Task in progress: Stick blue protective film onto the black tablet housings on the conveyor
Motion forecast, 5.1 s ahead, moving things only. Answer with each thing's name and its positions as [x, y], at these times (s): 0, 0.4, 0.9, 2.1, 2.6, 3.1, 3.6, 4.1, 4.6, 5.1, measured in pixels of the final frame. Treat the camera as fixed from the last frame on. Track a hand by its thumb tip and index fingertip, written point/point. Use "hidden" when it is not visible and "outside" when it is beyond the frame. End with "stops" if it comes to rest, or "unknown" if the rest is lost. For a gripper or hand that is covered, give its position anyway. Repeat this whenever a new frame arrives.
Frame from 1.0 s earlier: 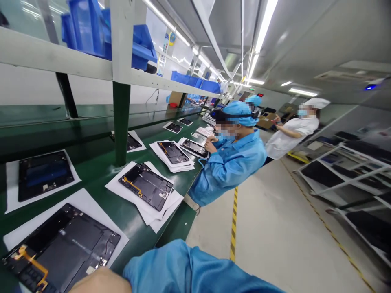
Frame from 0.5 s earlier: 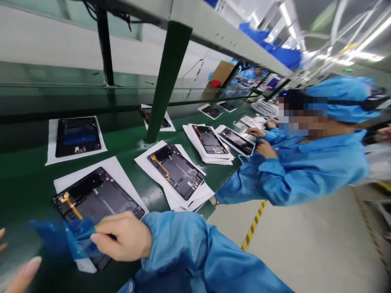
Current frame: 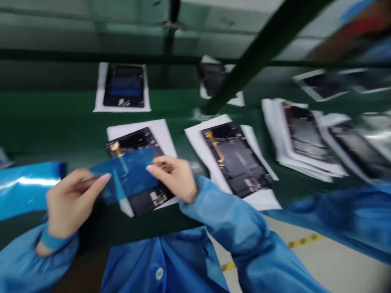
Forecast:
blue protective film: [125, 174] [150, 146] [149, 165] [153, 168] [153, 168] [151, 168] [150, 168] [150, 168] [144, 167] [145, 166]
right hand: [146, 168]/[150, 167] [165, 149]/[171, 149] [162, 161]/[168, 160] [166, 166]/[168, 164] [165, 167]/[168, 165] [165, 167]/[167, 165] [164, 167]/[165, 165] [164, 167]/[166, 165] [163, 162]/[166, 160] [164, 152]/[167, 156]

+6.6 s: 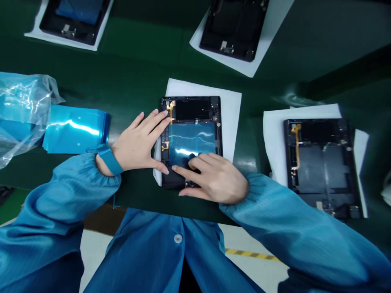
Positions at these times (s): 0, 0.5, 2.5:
black tablet housing: [191, 143] [191, 143] outside
blue protective film: [192, 144] [192, 144] [269, 1]
white paper sheet: [197, 137] [197, 137] outside
left hand: [170, 172]/[172, 117] [169, 172]/[169, 117] [142, 31]/[129, 35]
right hand: [182, 190]/[179, 161] [209, 177]/[209, 152] [329, 0]/[307, 11]

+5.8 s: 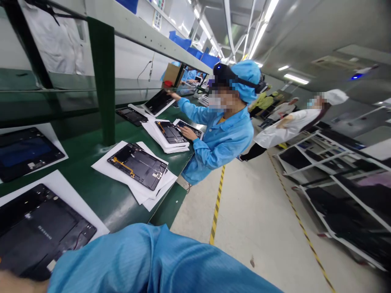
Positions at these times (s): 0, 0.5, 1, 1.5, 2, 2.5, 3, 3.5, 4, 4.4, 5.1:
black tablet housing: [40, 232] [40, 232] [40, 232] [40, 232] [40, 232] [54, 233] [50, 231] [50, 232] [50, 234] [49, 235] [44, 237]
blue protective film: hidden hidden outside outside [51, 232] [69, 228] [70, 228] [69, 229] [70, 228] [68, 231] [62, 233]

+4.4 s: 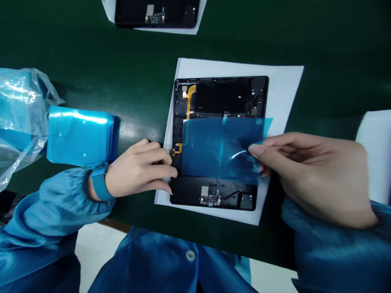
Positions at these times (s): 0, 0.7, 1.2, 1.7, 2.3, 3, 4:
black tablet housing: [218, 142] [217, 142] [211, 141] [211, 141] [211, 141] [211, 141] [220, 112]
blue protective film: [222, 149] [219, 146] [215, 139] [207, 139] [207, 139] [207, 139] [211, 122]
white paper sheet: [226, 138] [226, 138] [226, 138] [226, 138] [226, 138] [226, 138] [264, 109]
left hand: [175, 189]/[173, 174] [173, 189]/[175, 169] [198, 141]/[217, 137] [181, 166]/[184, 103] [181, 180]/[179, 108] [175, 179]/[175, 106] outside
right hand: [246, 148]/[253, 149] [245, 149]/[252, 138] [268, 125]/[263, 131] [207, 157]/[203, 139] [195, 160]/[203, 125] [233, 179]/[231, 148] [262, 130]/[244, 134]

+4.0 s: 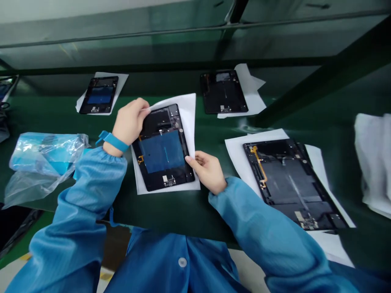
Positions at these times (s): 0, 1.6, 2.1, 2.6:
black tablet housing: [162, 148] [128, 106] stops
black tablet housing: [223, 92] hidden [137, 61] [170, 169]
blue protective film: [163, 152] [134, 101] stops
white paper sheet: [167, 146] [128, 107] stops
white paper sheet: [241, 92] hidden [159, 106] [169, 166]
left hand: [148, 108]/[148, 108] [161, 153]/[161, 144] [156, 119]/[179, 129] [141, 149]/[148, 148]

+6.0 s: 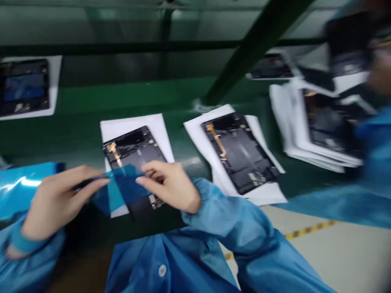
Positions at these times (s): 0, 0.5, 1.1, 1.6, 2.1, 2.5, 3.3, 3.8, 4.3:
black tablet housing: [139, 167] [139, 167] [146, 166] [145, 163] [147, 162] [146, 163] stops
blue protective film: [119, 187] [136, 163] [151, 166] [155, 167] [155, 167] [155, 168] [153, 168] [145, 168] [148, 167]
right hand: [136, 181]/[137, 177] [145, 164]/[154, 163] [159, 161]/[166, 160] [163, 164]/[168, 162] [162, 165]/[169, 163] [163, 165]/[168, 163] [161, 165]/[165, 163] [163, 153]/[164, 154] [163, 155]/[164, 156]

